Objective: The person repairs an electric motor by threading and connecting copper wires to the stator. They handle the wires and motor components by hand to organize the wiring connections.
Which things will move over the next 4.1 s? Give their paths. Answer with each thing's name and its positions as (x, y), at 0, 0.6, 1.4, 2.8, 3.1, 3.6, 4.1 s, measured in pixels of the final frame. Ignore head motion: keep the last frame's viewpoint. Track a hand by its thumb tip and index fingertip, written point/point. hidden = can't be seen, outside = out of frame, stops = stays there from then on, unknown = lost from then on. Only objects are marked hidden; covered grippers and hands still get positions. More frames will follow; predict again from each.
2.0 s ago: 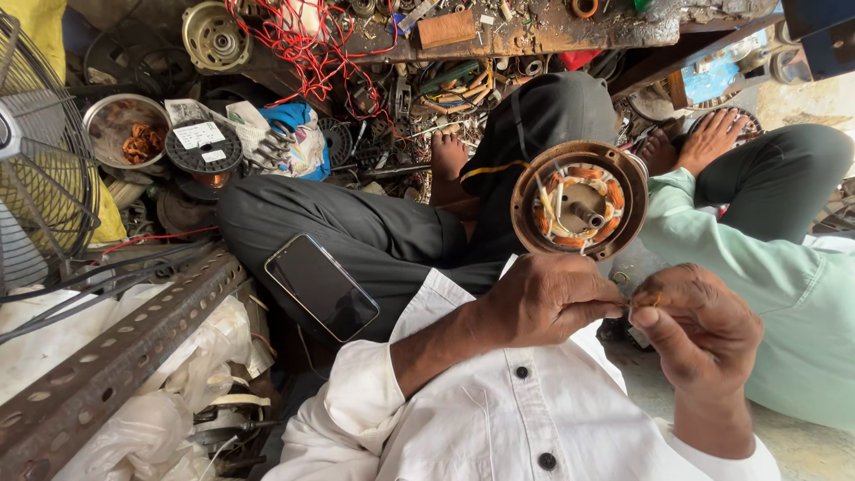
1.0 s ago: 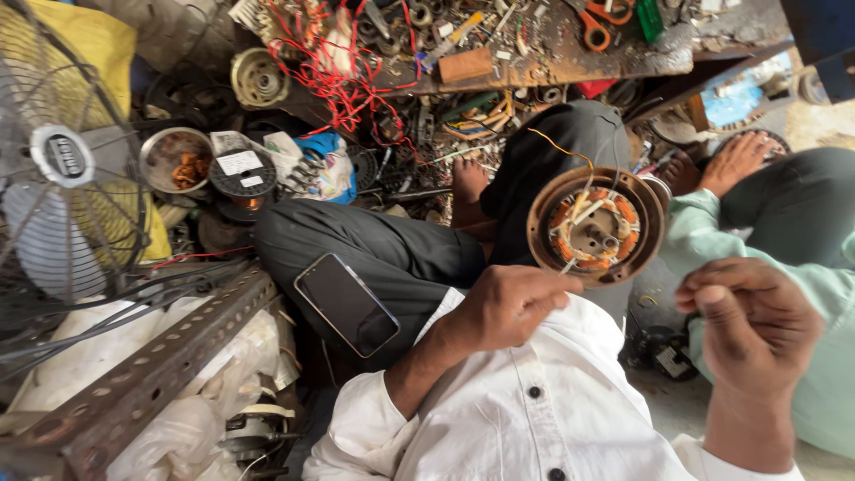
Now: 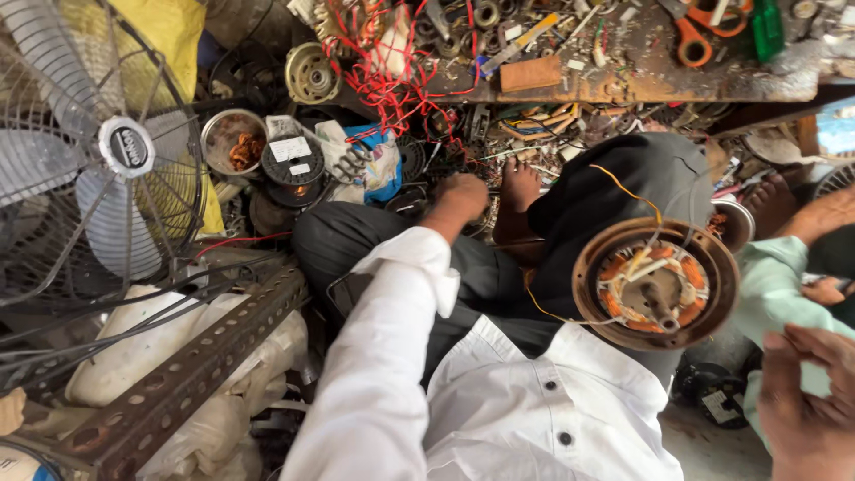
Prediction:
long red insulated wire: (394, 73) (394, 73) (500, 247) (522, 271) (539, 277) (567, 267) (572, 291)
left hand: (474, 204)/(473, 197) (482, 177)/(481, 172) (504, 249)/(510, 244) (553, 304)/(561, 289) (563, 314)/(574, 307) (593, 301)/(598, 294) (599, 322)/(615, 319)
right hand: (778, 355)/(790, 350) (774, 353)/(783, 351) (543, 327)/(572, 277) (615, 331)/(623, 326) (640, 321)/(637, 319) (673, 351)/(700, 335) (624, 329)/(650, 304)

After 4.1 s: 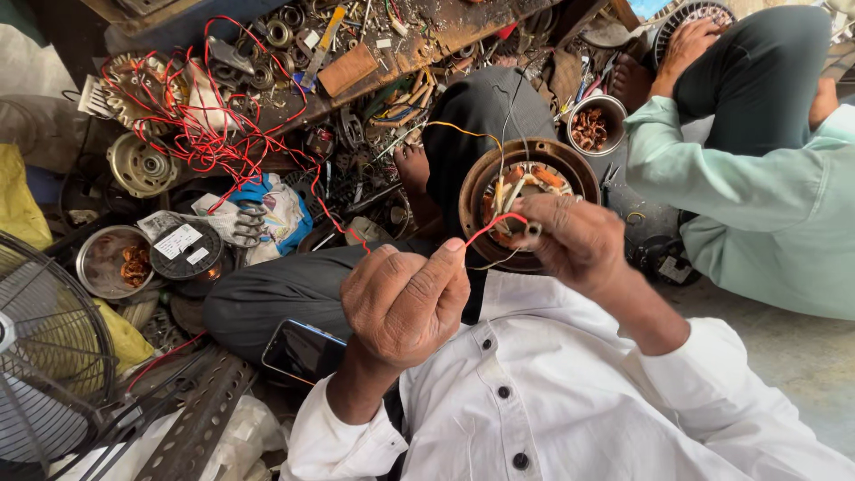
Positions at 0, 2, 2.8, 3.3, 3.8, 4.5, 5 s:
round motor housing with copper-wound stator: (525, 198) (528, 201) (521, 206) (530, 213) (534, 207) (541, 204) (508, 107)
long red insulated wire: (484, 228) hidden (359, 131) (398, 130) (365, 147) (415, 143) (396, 157)
right hand: (514, 239)/(521, 204) (535, 158)/(523, 149) (539, 165)/(524, 148) (546, 167)/(537, 161) (556, 163)/(540, 150) (562, 156)/(558, 152) (538, 151)/(528, 114)

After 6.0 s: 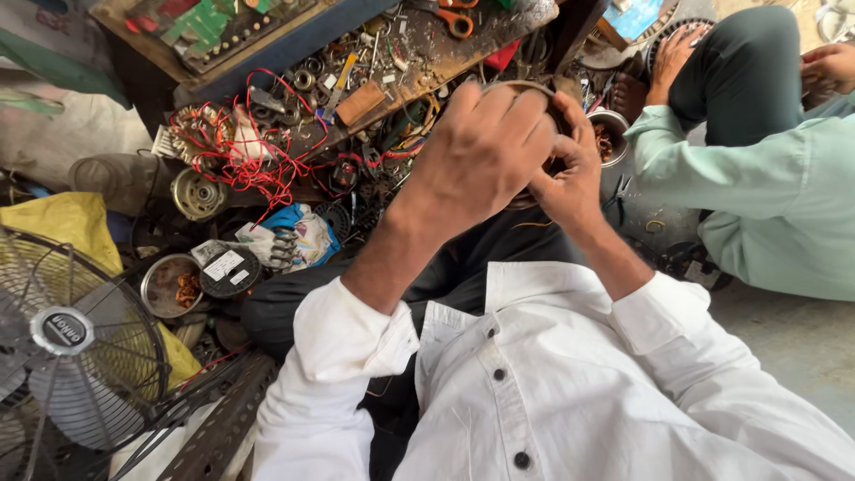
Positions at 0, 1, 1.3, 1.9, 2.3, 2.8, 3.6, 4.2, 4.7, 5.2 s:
round motor housing with copper-wound stator: (541, 134) (494, 142) (483, 135) (483, 148) (501, 132) (475, 176) (412, 57) (394, 36) stops
long red insulated wire: (398, 154) (494, 60) (438, 33) (374, 165) (244, 159) (344, 220) (308, 148) (306, 50) (391, 79) (365, 98)
left hand: (534, 145)/(529, 144) (446, 108)/(461, 87) (424, 114)/(452, 99) (476, 153)/(491, 124) (549, 161)/(557, 151) (445, 166)/(460, 146) (366, 75)/(357, 55) (299, 71)/(293, 46) (354, 78)/(352, 68) (338, 102)/(338, 92)
right hand: (520, 164)/(528, 147) (499, 156)/(524, 125) (476, 142)/(488, 115) (508, 151)/(537, 92) (540, 150)/(537, 133) (527, 135)/(528, 141) (453, 6)/(461, 19) (454, 85)/(445, 121) (429, 95)/(430, 106) (405, 105)/(407, 85)

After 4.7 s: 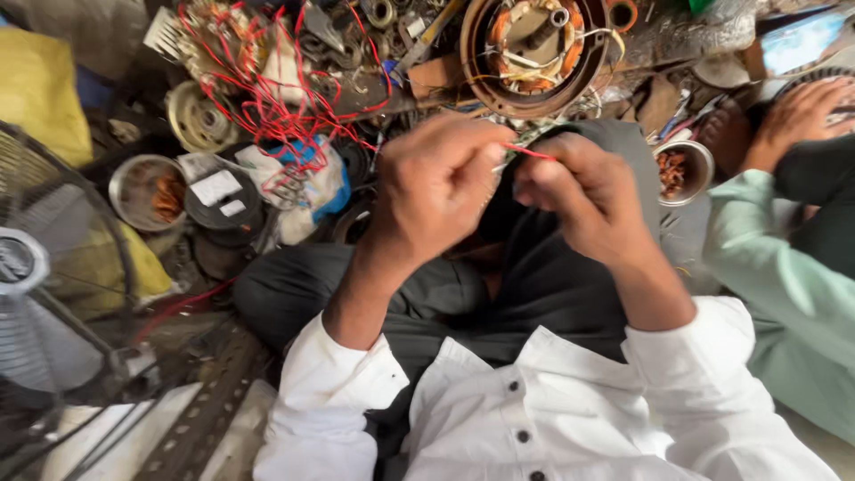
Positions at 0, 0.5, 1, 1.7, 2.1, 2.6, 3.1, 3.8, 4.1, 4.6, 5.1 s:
long red insulated wire: (524, 150) (489, 171) (491, 178) (499, 171) (506, 121) (539, 62) (536, 24) (535, 45) (514, 46) (535, 48) (539, 90)
left hand: (491, 155)/(495, 144) (458, 172)/(462, 160) (487, 192)/(484, 164) (485, 175)/(491, 160) (490, 149)/(498, 117) (519, 91)/(528, 64) (515, 42)/(514, 34) (514, 62)/(506, 56) (494, 67)/(490, 64) (519, 75)/(515, 75) (530, 89)/(529, 81)
right hand: (554, 171)/(544, 173) (529, 189)/(541, 166) (512, 184)/(523, 174) (500, 170)/(522, 160) (529, 139)/(537, 130) (546, 79)/(542, 89) (590, 64)/(578, 67) (604, 65)/(591, 65) (604, 67)/(591, 67) (601, 68)/(588, 68) (555, 100)/(571, 71)

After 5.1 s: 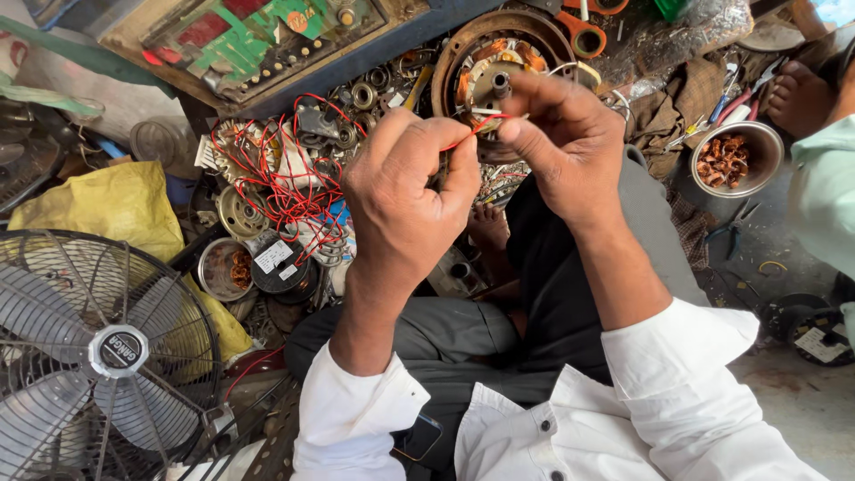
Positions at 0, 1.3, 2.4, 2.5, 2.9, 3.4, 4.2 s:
long red insulated wire: (484, 123) (480, 61) (416, 264) (394, 267) (473, 87) (356, 185) (502, 114)
left hand: (465, 132)/(457, 130) (466, 85)/(466, 65) (520, 200)/(532, 195) (503, 202)/(514, 195) (465, 123)/(456, 107) (485, 104)/(473, 101) (470, 124)/(473, 109)
right hand: (512, 121)/(523, 87) (595, 47)/(567, 82) (582, 172)/(583, 180) (574, 163)/(580, 180) (588, 56)/(583, 67) (575, 52)/(573, 66) (536, 104)/(528, 115)

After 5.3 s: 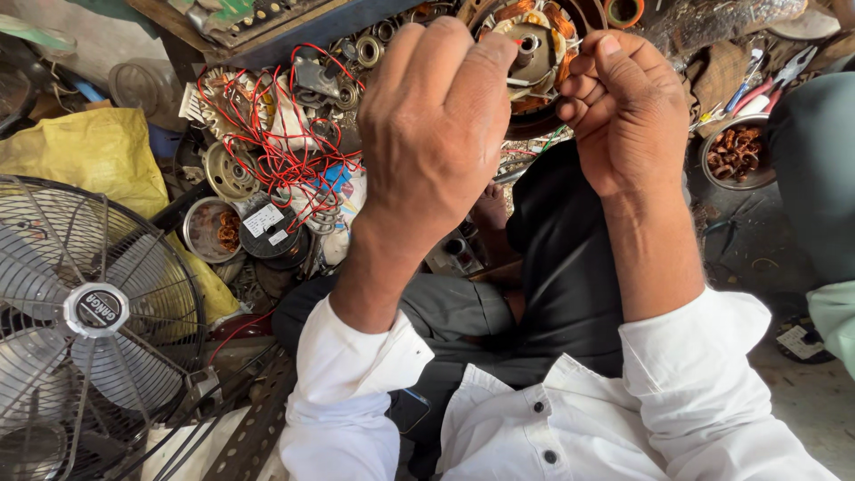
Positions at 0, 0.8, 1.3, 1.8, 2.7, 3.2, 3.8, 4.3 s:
long red insulated wire: (517, 44) (365, 149) (518, 58) (360, 149) (360, 147) (360, 146) (505, 62) (461, 79)
left hand: (500, 63)/(510, 36) (524, 61)/(524, 48) (489, 88)/(507, 33) (546, 62)/(544, 47) unknown
right hand: (617, 39)/(597, 45) (618, 39)/(596, 46) (617, 41)/(596, 47) (619, 40)/(601, 46) (607, 40)/(596, 59) (611, 43)/(595, 55) (524, 90)/(549, 56) (523, 98)/(539, 104)

